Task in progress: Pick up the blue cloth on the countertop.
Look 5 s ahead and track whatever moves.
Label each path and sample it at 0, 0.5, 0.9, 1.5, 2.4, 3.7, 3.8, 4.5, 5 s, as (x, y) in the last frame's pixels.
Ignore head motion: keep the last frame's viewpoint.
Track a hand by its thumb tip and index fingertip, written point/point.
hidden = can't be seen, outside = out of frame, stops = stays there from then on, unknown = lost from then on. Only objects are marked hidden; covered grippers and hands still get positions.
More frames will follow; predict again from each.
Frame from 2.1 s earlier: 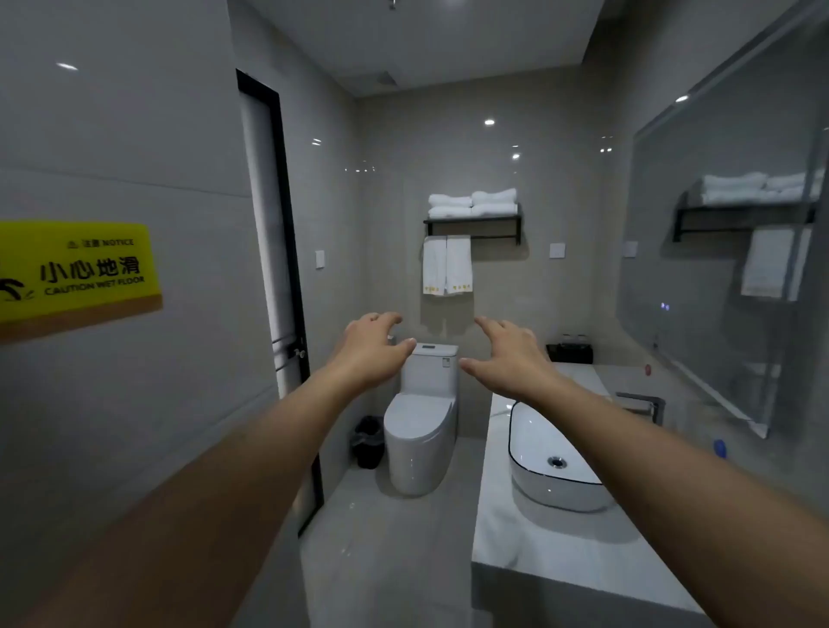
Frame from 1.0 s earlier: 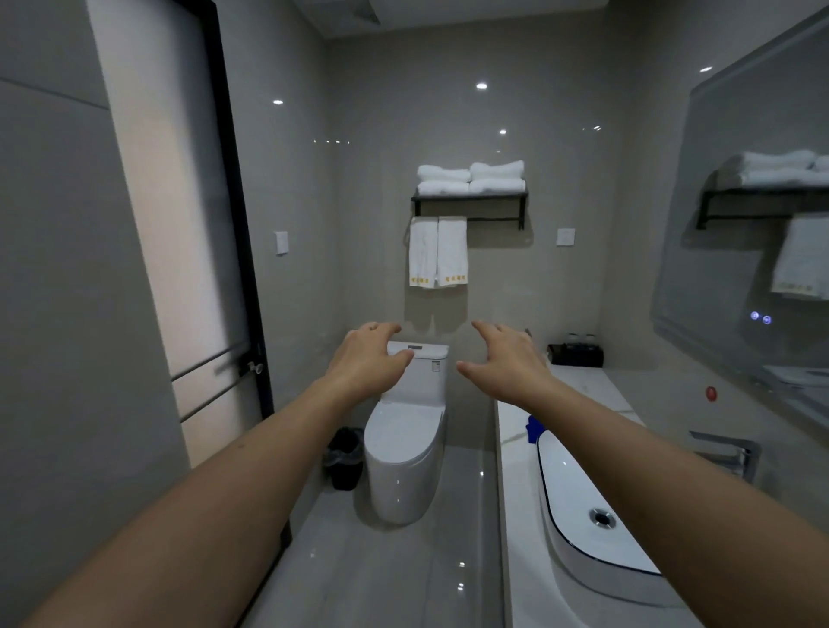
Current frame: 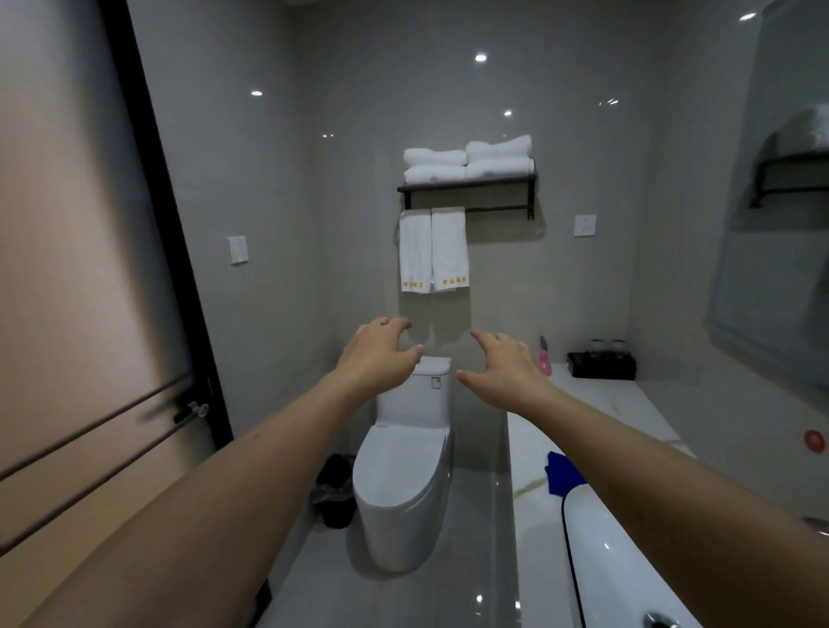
left hand: (418, 344)/(405, 322) (407, 317)/(402, 303) (409, 310)/(406, 298) (443, 290)/(437, 278) (521, 282)/(520, 272) (620, 342)/(635, 336) (622, 351)/(637, 347) (592, 429)/(609, 432) (586, 440)/(602, 443)
right hand: (456, 370)/(474, 325) (432, 332)/(453, 306) (430, 322)/(449, 299) (463, 293)/(478, 274) (534, 294)/(549, 279) (624, 357)/(658, 355) (627, 370)/(660, 369) (578, 451)/(601, 468) (565, 456)/(597, 470)

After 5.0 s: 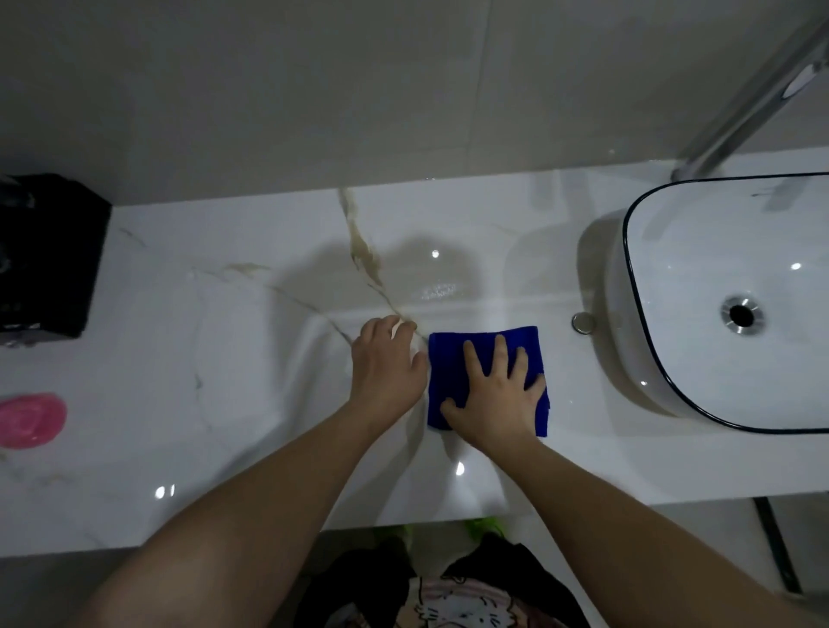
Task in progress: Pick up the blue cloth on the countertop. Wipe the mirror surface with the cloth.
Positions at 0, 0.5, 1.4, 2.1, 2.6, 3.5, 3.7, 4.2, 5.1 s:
blue cloth: (487, 381) (483, 349) outside outside outside hidden hidden hidden hidden
left hand: (418, 348)/(407, 319) (411, 326)/(399, 296) outside outside outside unknown
right hand: (448, 396)/(473, 341) (477, 368)/(480, 349) outside outside outside unknown

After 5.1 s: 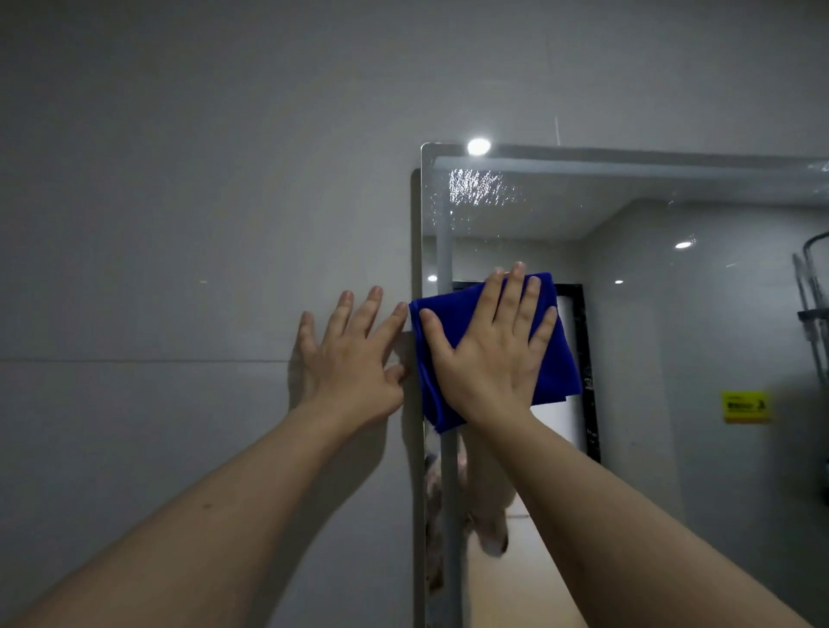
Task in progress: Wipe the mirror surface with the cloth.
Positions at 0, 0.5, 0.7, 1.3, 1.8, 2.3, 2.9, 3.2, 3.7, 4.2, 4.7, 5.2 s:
blue cloth: (494, 347) (483, 225) (480, 186) (485, 236) (487, 429) outside outside outside outside outside (618, 452) (624, 441)
left hand: (407, 356)/(401, 289) (411, 354)/(401, 289) (411, 356)/(402, 288) (407, 355)/(395, 289) (396, 456)/(378, 396) outside/(382, 604) outside outside outside/(521, 615) outside/(518, 618) outside/(529, 620) (507, 366)/(505, 311)
right hand: (430, 308)/(507, 269) (427, 184)/(498, 156) (427, 141)/(499, 120) (442, 191)/(513, 169) (431, 388)/(512, 350) outside/(505, 623) outside outside outside outside/(673, 603) (568, 410)/(640, 378) (567, 397)/(639, 363)

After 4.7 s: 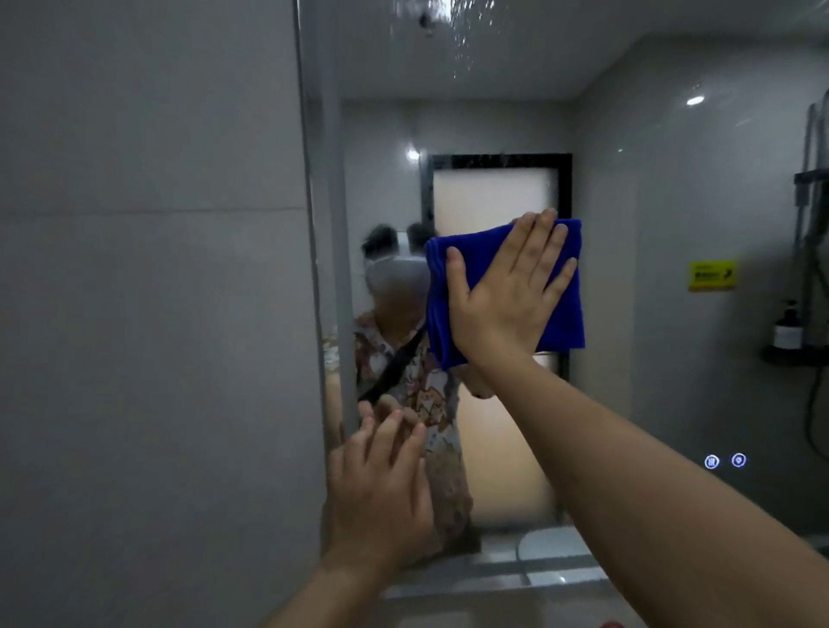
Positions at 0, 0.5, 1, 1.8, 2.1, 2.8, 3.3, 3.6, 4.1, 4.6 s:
blue cloth: (505, 289) (509, 277) (511, 118) outside (501, 58) (533, 335) (569, 457) (562, 475) (577, 538) (596, 576)
left hand: (417, 464)/(418, 427) (395, 205)/(395, 145) (399, 196)/(390, 143) (401, 193)/(391, 146) (401, 189)/(393, 132) (442, 322)/(434, 279) (512, 446)/(501, 393) (496, 496)/(494, 437) (504, 542)/(495, 488) (521, 576)/(515, 526)
right hand: (459, 250)/(538, 217) (458, 237)/(537, 200) (462, 61)/(545, 24) outside (447, 0)/outside (478, 308)/(554, 264) (510, 441)/(570, 394) (508, 458)/(573, 414) (522, 516)/(587, 476) (538, 561)/(607, 519)

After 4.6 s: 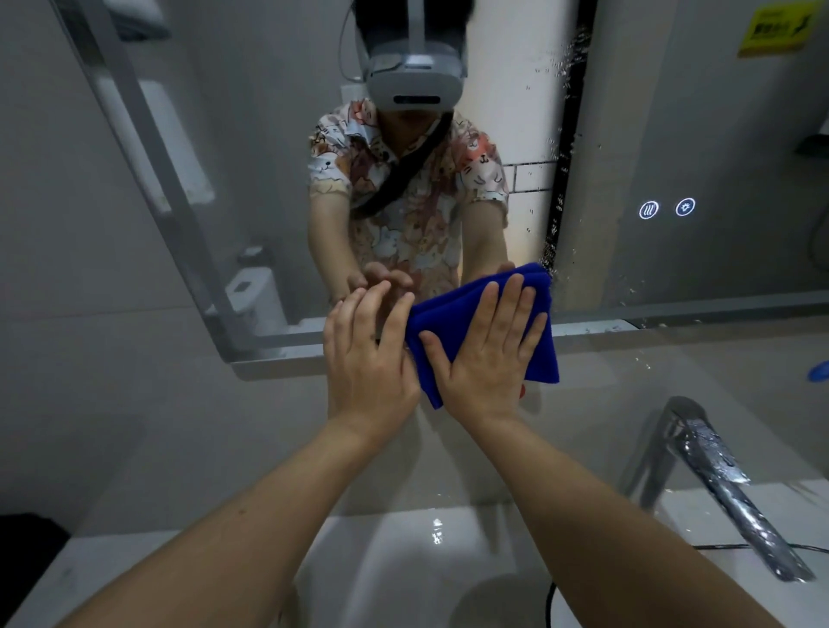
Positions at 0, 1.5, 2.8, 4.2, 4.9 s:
blue cloth: (483, 337) outside outside outside (548, 71)
left hand: (398, 336)/(399, 292) (438, 26)/outside outside outside (404, 4)/outside
right hand: (428, 327)/(505, 281) outside unknown

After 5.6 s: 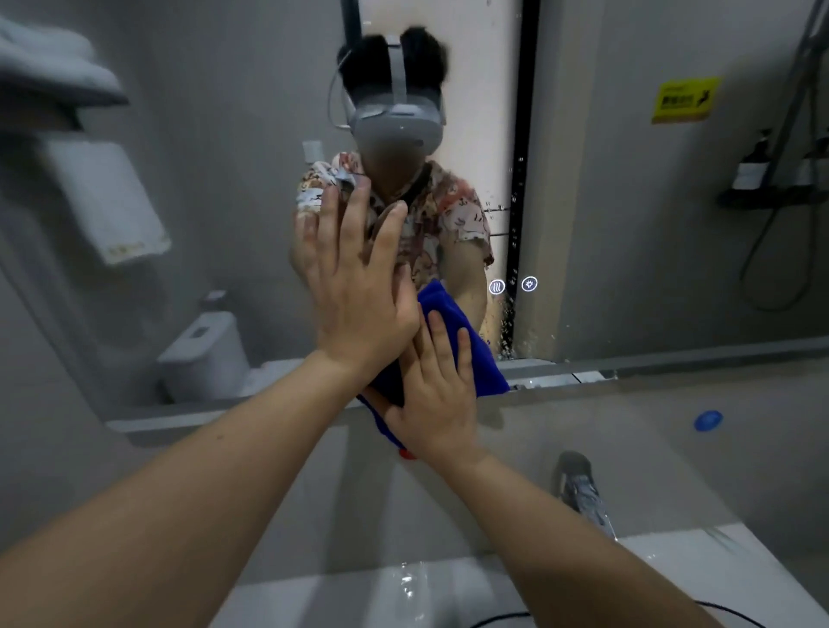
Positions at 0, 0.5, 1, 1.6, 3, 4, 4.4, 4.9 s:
blue cloth: (431, 360) (476, 391) (516, 371) (529, 296) outside outside outside outside
left hand: (401, 265)/(395, 205) (413, 276)/(398, 209) (424, 282)/(396, 216) (428, 271)/(403, 210) outside outside outside outside
right hand: (365, 372)/(410, 313) (438, 379)/(500, 340) (469, 348)/(560, 321) (471, 262)/(592, 222) outside outside outside outside

